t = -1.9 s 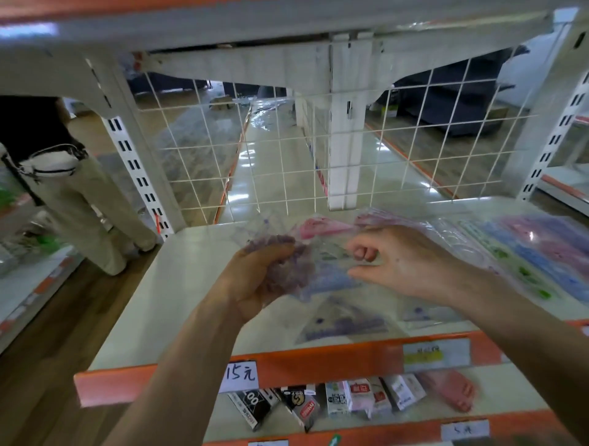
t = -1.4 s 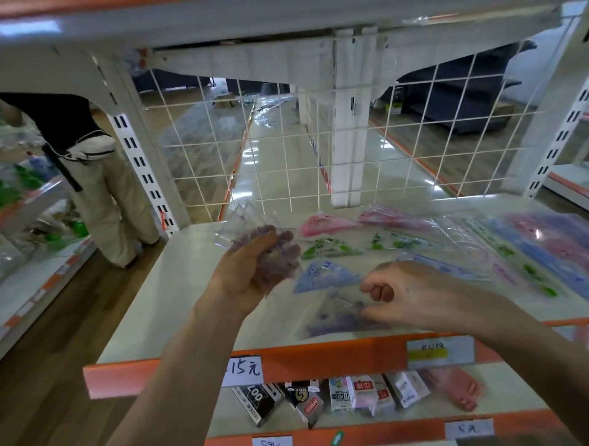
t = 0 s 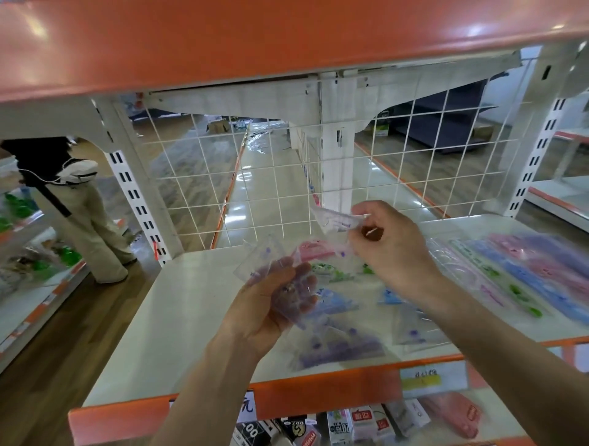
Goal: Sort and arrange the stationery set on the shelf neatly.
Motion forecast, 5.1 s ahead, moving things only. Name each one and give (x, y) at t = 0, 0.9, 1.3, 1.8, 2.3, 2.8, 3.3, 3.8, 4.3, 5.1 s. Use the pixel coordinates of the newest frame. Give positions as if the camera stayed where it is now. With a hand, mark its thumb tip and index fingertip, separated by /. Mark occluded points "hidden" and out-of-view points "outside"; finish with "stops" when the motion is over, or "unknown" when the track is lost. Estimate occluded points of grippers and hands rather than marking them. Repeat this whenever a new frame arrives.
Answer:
bunch of clear purple set squares: (283, 283) (329, 299) (348, 288) (330, 281) (317, 285) (292, 287) (289, 277) (277, 279) (267, 279) (315, 301)
long clear purple set square: (336, 223) (344, 250) (419, 289) (437, 317) hidden hidden hidden hidden hidden hidden
clear purple set square: hidden hidden hidden hidden hidden hidden (321, 268) (316, 292) (320, 311) hidden
left hand: (301, 270)/(299, 263) (346, 274)/(359, 269) (362, 263)/(371, 267) (348, 267)/(350, 262) (330, 281)/(340, 266) (299, 275)/(307, 258) (302, 266)/(305, 252) (286, 261)/(293, 259) (280, 266)/(283, 262) (336, 279)/(348, 275)
right hand: (349, 229)/(348, 213) (379, 253)/(364, 225) (441, 295)/(436, 280) (452, 314)/(450, 299) (354, 259)/(350, 264) (363, 240)/(358, 241) (336, 265)/(334, 274) (329, 276)/(344, 286) (346, 313)/(349, 303) (373, 254)/(358, 245)

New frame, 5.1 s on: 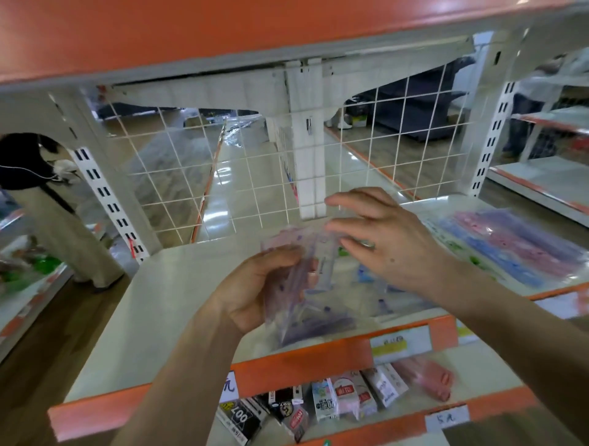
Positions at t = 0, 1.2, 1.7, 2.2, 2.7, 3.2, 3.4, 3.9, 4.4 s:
bunch of clear purple set squares: (287, 280) (322, 261) (296, 244) (267, 258) (249, 258) (240, 261) (264, 257) (282, 265) (263, 283)
long clear purple set square: (313, 241) (405, 289) hidden hidden hidden hidden hidden hidden hidden
clear purple set square: hidden hidden (322, 262) (298, 238) (296, 250) (313, 311) hidden hidden hidden
clear purple set square: hidden hidden hidden hidden hidden hidden hidden (302, 242) (295, 265)
left hand: (306, 258)/(317, 254) (331, 240)/(336, 238) (298, 232)/(306, 226) (267, 237)/(279, 237) (262, 253)/(261, 242) (245, 242)/(250, 241) (269, 241)/(276, 235) (292, 250)/(299, 249) (286, 258)/(287, 260)
right hand: (341, 233)/(327, 226) (438, 268)/(449, 289) (322, 253)/(320, 268) (326, 236)/(307, 222) (308, 263)/(303, 240) (318, 309)/(320, 284) (303, 269)/(303, 275) (301, 257)/(306, 275) (309, 275)/(293, 239)

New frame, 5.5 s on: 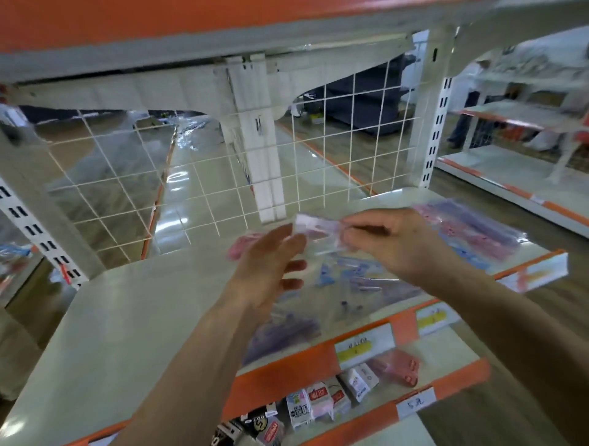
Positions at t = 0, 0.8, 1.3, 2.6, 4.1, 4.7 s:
stack of purple set squares: (281, 333) (281, 333) (268, 335) (267, 319) (261, 316) (260, 301)
left hand: (305, 237)/(307, 232) (231, 280)/(236, 291) (257, 328)/(238, 348) (249, 323)/(264, 312) (248, 310)/(260, 291) (245, 305)/(263, 290)
right hand: (342, 232)/(330, 230) (326, 278)/(319, 283) (247, 349)/(282, 344) (265, 310)/(268, 311) (261, 305)/(247, 278) (266, 294)/(248, 282)

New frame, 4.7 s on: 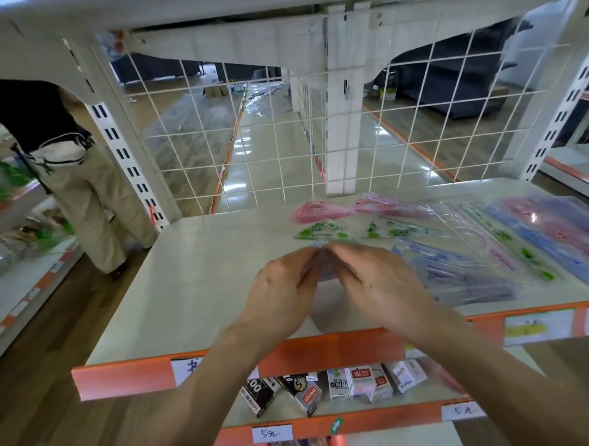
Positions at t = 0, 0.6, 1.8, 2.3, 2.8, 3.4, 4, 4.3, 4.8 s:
stack of purple set squares: (325, 271) (326, 291) (327, 295) stops
blue patterned set squares: (326, 263) (326, 263) (326, 263) (325, 256) (322, 251) (315, 236) (308, 248) (302, 236) (314, 250)
left hand: (314, 272)/(332, 261) (316, 283)/(311, 278) (307, 310)/(299, 280) (314, 262)/(299, 247) (315, 272)/(303, 256) (296, 240)/(293, 250) (289, 243)/(290, 253) (283, 239)/(283, 241) (298, 258)/(291, 249)
right hand: (334, 265)/(316, 250) (327, 273)/(328, 262) (341, 299)/(334, 278) (335, 254)/(353, 255) (334, 261)/(350, 255) (329, 239)/(328, 242) (322, 239)/(312, 230) (323, 236)/(314, 229) (339, 250)/(335, 242)

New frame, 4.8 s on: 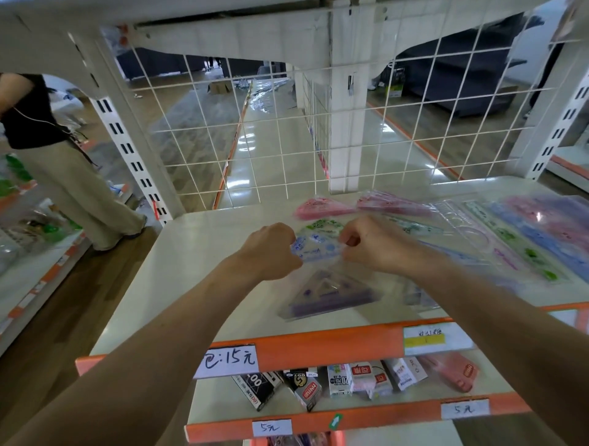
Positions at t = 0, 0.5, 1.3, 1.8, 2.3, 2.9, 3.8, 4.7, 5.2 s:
blue patterned set squares: (316, 246) (320, 250) (317, 252) (317, 252) (326, 256) stops
green patterned set squares: (323, 226) (323, 226) (323, 226) (323, 226) (323, 226) (323, 225) (317, 208) (321, 220) (323, 225)
left hand: (300, 254)/(293, 246) (304, 255)/(295, 251) (310, 300)/(306, 291) (293, 263)/(283, 237) (306, 256)/(305, 253) (314, 231)/(311, 221) (300, 206)/(306, 215) (310, 232)/(306, 214) (317, 231)/(314, 220)
right hand: (340, 247)/(337, 239) (348, 249)/(343, 240) (345, 295)/(357, 288) (345, 248)/(348, 241) (350, 254)/(355, 258) (334, 232)/(341, 223) (326, 200)/(320, 196) (339, 221)/(335, 214) (344, 224)/(336, 217)

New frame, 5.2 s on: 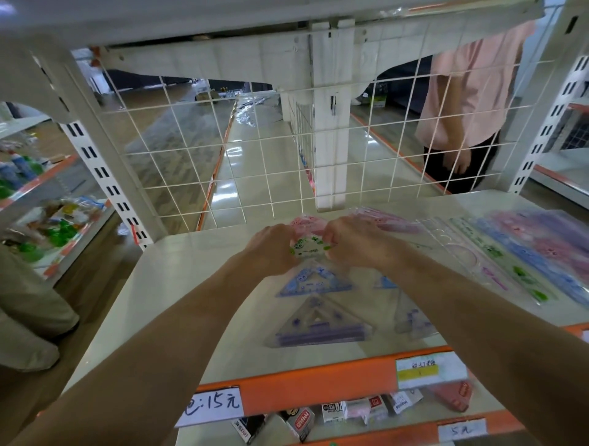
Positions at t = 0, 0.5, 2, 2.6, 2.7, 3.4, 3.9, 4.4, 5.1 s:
pink patterned set squares: (309, 225) (309, 225) (300, 223) (304, 220) (304, 220) (305, 219) (297, 193) (304, 216) (296, 226)
left hand: (304, 253)/(301, 242) (296, 254)/(296, 245) (292, 212)/(296, 206) (313, 225)/(296, 204) (308, 215)/(294, 202) (295, 209)/(297, 195) (282, 197)/(283, 204) (302, 221)/(292, 222) (285, 218)/(288, 213)
right hand: (332, 245)/(323, 238) (334, 244)/(324, 242) (316, 219)/(318, 220) (312, 227)/(315, 223) (313, 226)/(314, 219) (309, 235)/(312, 224) (303, 189)/(309, 193) (306, 213)/(310, 221) (303, 218)/(296, 215)

